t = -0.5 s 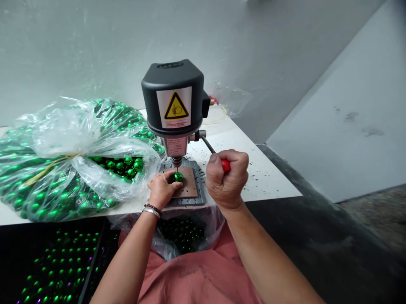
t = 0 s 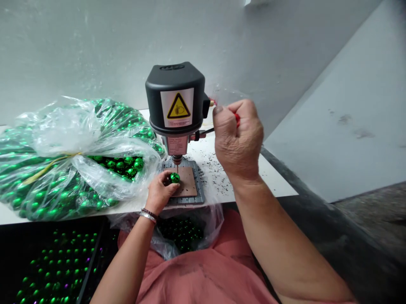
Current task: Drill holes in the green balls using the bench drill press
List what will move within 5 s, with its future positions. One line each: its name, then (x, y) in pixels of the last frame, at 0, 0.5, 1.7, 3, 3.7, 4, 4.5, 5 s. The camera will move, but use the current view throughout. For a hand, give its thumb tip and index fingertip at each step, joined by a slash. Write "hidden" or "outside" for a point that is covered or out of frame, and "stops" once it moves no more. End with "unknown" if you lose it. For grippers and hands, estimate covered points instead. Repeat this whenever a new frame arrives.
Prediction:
shiny green ball: (174, 178) (174, 214) hidden hidden hidden hidden hidden hidden
shiny green ball: hidden hidden hidden (137, 155) (173, 176) (177, 177) stops
drill press lever with red knob: (235, 120) (236, 128) (233, 133) (233, 136) (233, 136) (234, 136) (232, 143) (228, 153)
left hand: (177, 184)/(176, 176) (176, 224)/(173, 205) (154, 264)/(160, 260) (143, 158)/(138, 150) (177, 179)/(175, 172) (180, 181)/(177, 173) (180, 181)/(176, 172) (181, 181)/(179, 178)
right hand: (218, 109)/(221, 123) (222, 112)/(226, 127) (217, 123)/(223, 132) (219, 125)/(221, 133) (222, 124)/(221, 134) (225, 124)/(222, 134) (218, 133)/(222, 142) (215, 142)/(220, 149)

